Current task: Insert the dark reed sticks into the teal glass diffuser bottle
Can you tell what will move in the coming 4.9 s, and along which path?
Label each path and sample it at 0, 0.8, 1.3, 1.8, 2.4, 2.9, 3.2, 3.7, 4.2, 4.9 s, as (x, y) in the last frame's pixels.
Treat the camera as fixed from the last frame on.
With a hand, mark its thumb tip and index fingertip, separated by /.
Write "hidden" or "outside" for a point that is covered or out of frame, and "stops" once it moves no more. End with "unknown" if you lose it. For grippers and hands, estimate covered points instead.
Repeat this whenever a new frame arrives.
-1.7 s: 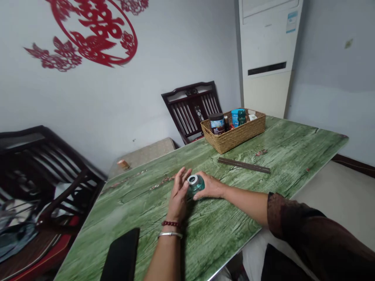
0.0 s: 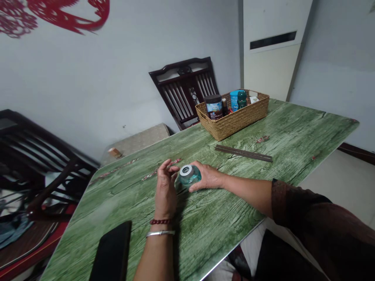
silver ring bottle cap: (186, 170) (183, 169) (171, 176) (161, 183) stops
dark reed stick: hidden hidden hidden hidden hidden hidden hidden (229, 151) (185, 139) (176, 147)
left hand: (163, 172)/(171, 160) (188, 174)/(177, 163) unknown
right hand: (189, 193)/(187, 169) (189, 193)/(187, 169) (189, 193)/(187, 169) (189, 193)/(187, 168) (210, 165)/(208, 163) (243, 154)/(243, 154) (243, 156)/(243, 156) (236, 154)/(234, 156) (181, 134)/(188, 129) (199, 148)/(198, 147)

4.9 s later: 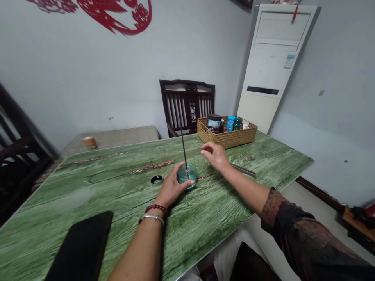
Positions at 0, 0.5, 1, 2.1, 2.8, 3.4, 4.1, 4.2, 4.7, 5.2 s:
dark reed stick: hidden hidden hidden (213, 128) (189, 141) hidden hidden hidden hidden hidden
right hand: (201, 152)/(200, 151) (229, 167)/(228, 165) (228, 168)/(227, 168) (208, 131)/(210, 128) (185, 152)/(187, 148) (233, 164)/(231, 163) (226, 170)/(227, 168) (227, 169)/(227, 168) (229, 166)/(227, 166) (214, 134)/(215, 132)

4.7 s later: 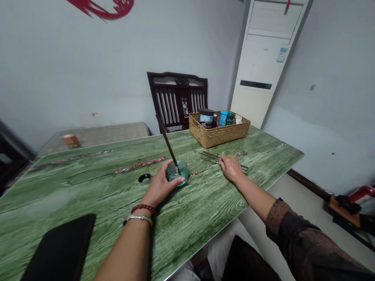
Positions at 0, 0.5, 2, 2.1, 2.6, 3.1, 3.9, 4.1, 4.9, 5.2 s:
dark reed stick: hidden hidden hidden hidden (216, 164) (213, 140) (178, 139) (174, 141) hidden hidden
right hand: (221, 162)/(220, 162) (203, 129)/(205, 127) (222, 161)/(220, 160) (222, 162)/(220, 161) (219, 163)/(219, 164) (210, 140)/(210, 136) (171, 144)/(177, 142) (179, 150)/(180, 147) (222, 161)/(220, 160) (222, 161)/(220, 159)

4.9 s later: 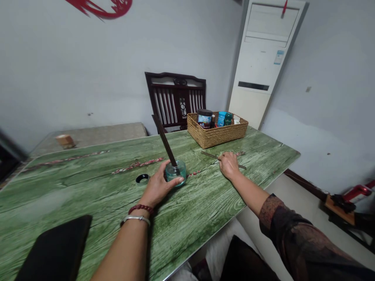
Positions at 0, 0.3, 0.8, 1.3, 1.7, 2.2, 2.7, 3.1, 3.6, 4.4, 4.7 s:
dark reed stick: hidden hidden hidden (215, 163) (209, 145) (176, 126) hidden hidden hidden hidden hidden
dark reed stick: hidden hidden hidden (222, 162) (222, 162) (222, 162) (222, 162) (222, 162) (220, 161) (199, 126) (176, 123)
right hand: (220, 161)/(218, 160) (220, 161)/(218, 160) (220, 161)/(219, 160) (217, 164)/(218, 164) (212, 150)/(207, 147) (172, 128)/(173, 126) (177, 146)/(176, 143) (226, 155)/(225, 152) (220, 160)/(221, 159) (204, 129)/(204, 127) (178, 125)/(181, 123)

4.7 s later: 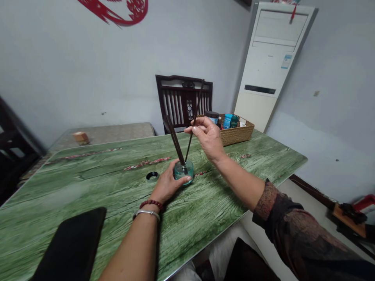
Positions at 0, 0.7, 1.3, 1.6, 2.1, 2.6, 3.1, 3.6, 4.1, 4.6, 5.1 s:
teal glass diffuser bottle: (184, 173) (184, 173) (187, 172) (189, 171) (183, 153) (183, 145) (183, 145) (183, 145) (176, 149) (182, 170) (185, 174)
bunch of dark reed sticks: hidden (178, 120) (178, 120) (178, 120) (178, 120) (178, 120) (178, 120) (178, 120) (178, 120) (178, 120) (177, 143)
left hand: (190, 177)/(182, 161) (190, 177)/(182, 161) (188, 178)/(178, 163) (189, 178)/(178, 165) (183, 157)/(174, 149) (177, 146)/(168, 140) (167, 159)/(154, 141) (168, 163)/(159, 147) (184, 145)/(171, 136) (191, 169)/(180, 160) (197, 177)/(188, 162)
right hand: (190, 126)/(192, 124) (190, 152)/(190, 149) (198, 166)/(201, 170) (197, 167)/(199, 171) (198, 168)/(196, 167) (200, 168)/(200, 167) (213, 131)/(207, 118) (204, 156)/(200, 147) (199, 150)/(195, 151) (193, 150)/(191, 146) (180, 165)/(179, 161)

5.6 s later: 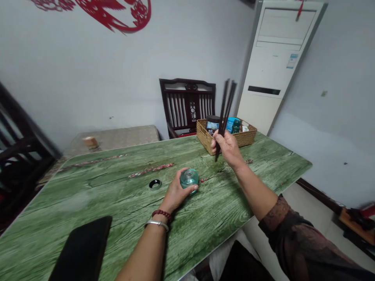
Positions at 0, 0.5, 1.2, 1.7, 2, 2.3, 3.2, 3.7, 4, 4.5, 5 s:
teal glass diffuser bottle: (189, 180) (190, 180) (189, 181) (187, 183) stops
silver ring bottle cap: (155, 184) (155, 184) (163, 177) (169, 172) (173, 170) (183, 175) stops
bunch of dark reed sticks: (224, 119) (229, 165) (236, 171) stops
left hand: (197, 186)/(189, 171) (197, 186)/(189, 171) (163, 181)/(164, 172) (164, 168)/(167, 165) (176, 170)/(166, 167) (189, 179)/(176, 175) (193, 181)/(184, 173) (190, 182)/(185, 175) (187, 182)/(183, 177) (190, 181)/(181, 166) (191, 180)/(184, 167)
right hand: (214, 135)/(213, 140) (234, 170)/(234, 169) (215, 176)/(216, 165) (185, 196)/(185, 173) (183, 198)/(183, 175) stops

